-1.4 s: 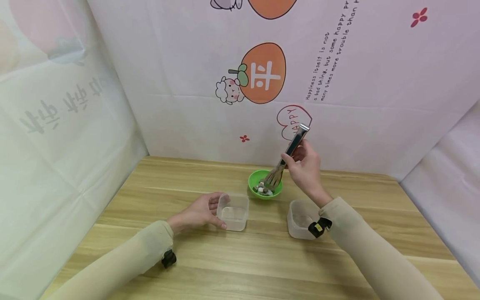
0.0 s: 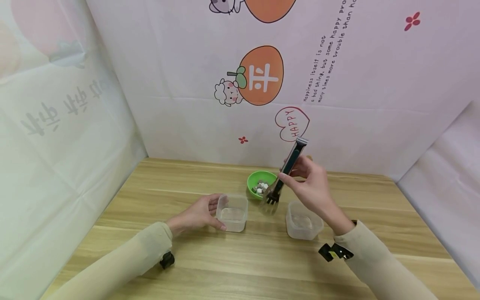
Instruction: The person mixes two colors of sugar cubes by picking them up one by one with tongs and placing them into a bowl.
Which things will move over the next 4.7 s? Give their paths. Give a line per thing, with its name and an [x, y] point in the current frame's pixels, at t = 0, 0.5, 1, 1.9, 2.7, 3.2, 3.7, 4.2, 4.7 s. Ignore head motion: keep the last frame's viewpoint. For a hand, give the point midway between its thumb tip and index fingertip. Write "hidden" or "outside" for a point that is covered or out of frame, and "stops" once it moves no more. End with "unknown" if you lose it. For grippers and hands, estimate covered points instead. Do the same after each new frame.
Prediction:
metal tongs with dark green grips: [285, 174] [286, 183] [286, 187] [291, 185] [293, 195] [301, 183] [327, 196] [353, 214] [357, 232]
left hand: [229, 211] [226, 204] [228, 207] [222, 189] [225, 189] [226, 191] [225, 192] [222, 194] [218, 201]
right hand: [286, 170] [286, 178] [286, 181] [297, 181] [297, 201] [317, 207] [340, 208] [366, 228] [371, 242]

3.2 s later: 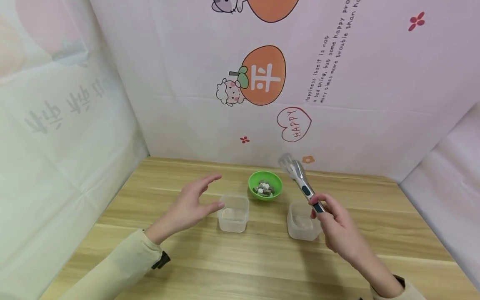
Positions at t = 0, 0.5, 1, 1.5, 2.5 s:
metal tongs with dark green grips: [303, 183] [329, 197] [355, 216] [358, 234] [359, 240]
left hand: [227, 191] [226, 192] [223, 194] [220, 201] [220, 204]
right hand: [318, 208] [342, 209] [368, 230] [373, 243] [374, 254]

